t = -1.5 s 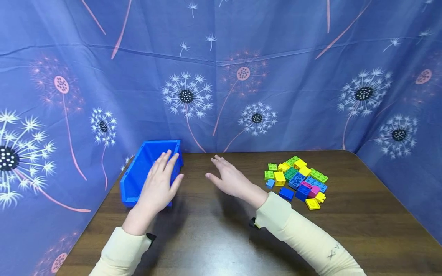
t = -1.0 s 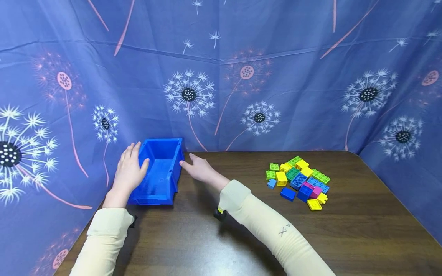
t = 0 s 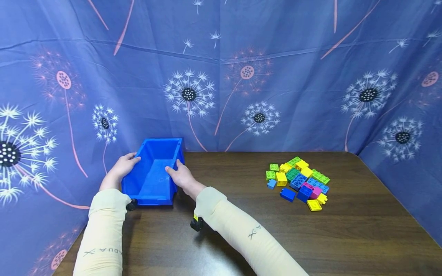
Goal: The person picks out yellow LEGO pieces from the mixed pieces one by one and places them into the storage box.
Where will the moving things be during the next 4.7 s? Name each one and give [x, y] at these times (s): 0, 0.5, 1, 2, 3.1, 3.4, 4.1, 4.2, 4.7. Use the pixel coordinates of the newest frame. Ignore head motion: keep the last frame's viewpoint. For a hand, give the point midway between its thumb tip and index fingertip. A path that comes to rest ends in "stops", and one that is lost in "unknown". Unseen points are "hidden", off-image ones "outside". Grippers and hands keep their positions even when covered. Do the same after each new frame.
blue plastic storage bin: [153, 172] [154, 173] [157, 175] [168, 177] [185, 182] [190, 183] [203, 186] [205, 187] [214, 190]
left hand: [139, 155] [140, 156] [143, 158] [154, 162] [170, 165] [174, 167] [187, 169] [188, 170] [199, 172]
right hand: [175, 164] [174, 164] [177, 165] [188, 169] [207, 173] [213, 174] [227, 177] [229, 178] [239, 181]

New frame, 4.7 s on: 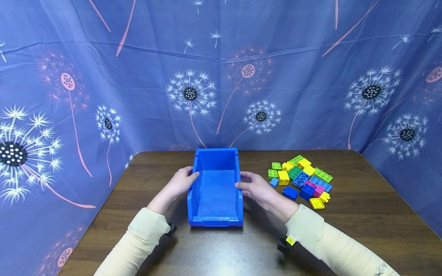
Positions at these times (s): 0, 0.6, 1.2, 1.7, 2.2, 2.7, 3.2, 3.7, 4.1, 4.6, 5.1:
blue plastic storage bin: [215, 189] [230, 191] [241, 193] [244, 193] stops
left hand: [201, 171] [214, 174] [224, 175] [225, 172] [228, 154] [229, 159] stops
right hand: [241, 179] [257, 182] [268, 182] [272, 183] [272, 183] [273, 184] [285, 171] [283, 172] [284, 174] stops

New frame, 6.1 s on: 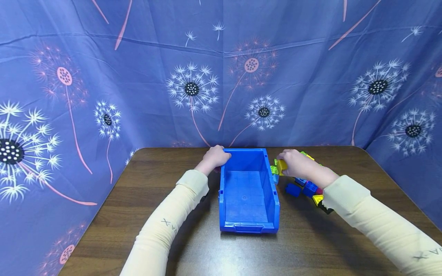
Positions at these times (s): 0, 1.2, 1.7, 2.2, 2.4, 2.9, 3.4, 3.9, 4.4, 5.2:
larger yellow LEGO brick: [281, 166] [261, 167] [246, 178] [238, 190] [236, 196] [232, 203] [234, 206] stops
right hand: [285, 168] [263, 168] [248, 179] [239, 192] [236, 197] [233, 204] [234, 206] [234, 206] stops

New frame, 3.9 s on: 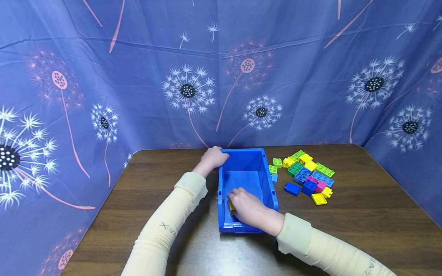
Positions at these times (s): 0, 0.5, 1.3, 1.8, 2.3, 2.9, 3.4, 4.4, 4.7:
right hand: [233, 206] [231, 205] [232, 203] [239, 192] [252, 179] [267, 165] [285, 157] [297, 154] [294, 155]

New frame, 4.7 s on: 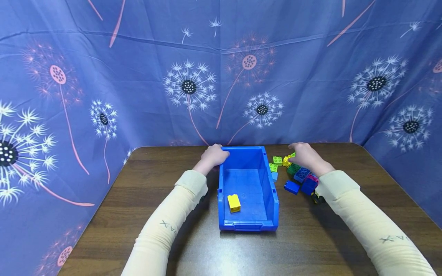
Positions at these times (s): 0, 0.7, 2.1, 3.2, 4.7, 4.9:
small yellow LEGO brick: [287, 161] [286, 161] [284, 158] [283, 148] [265, 158] [262, 162]
right hand: [294, 154] [290, 159] [289, 161] [286, 150] [265, 160] [261, 165]

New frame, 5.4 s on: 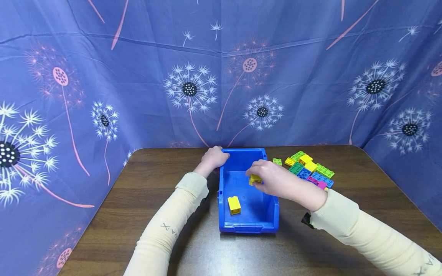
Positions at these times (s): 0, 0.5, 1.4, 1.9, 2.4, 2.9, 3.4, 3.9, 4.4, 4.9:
small yellow LEGO brick: [255, 179] [251, 194] [241, 209] [241, 212] stops
right hand: [254, 183] [250, 199] [241, 214] [241, 219] [240, 218] [240, 218] [242, 212] [244, 203] [249, 193] [256, 180]

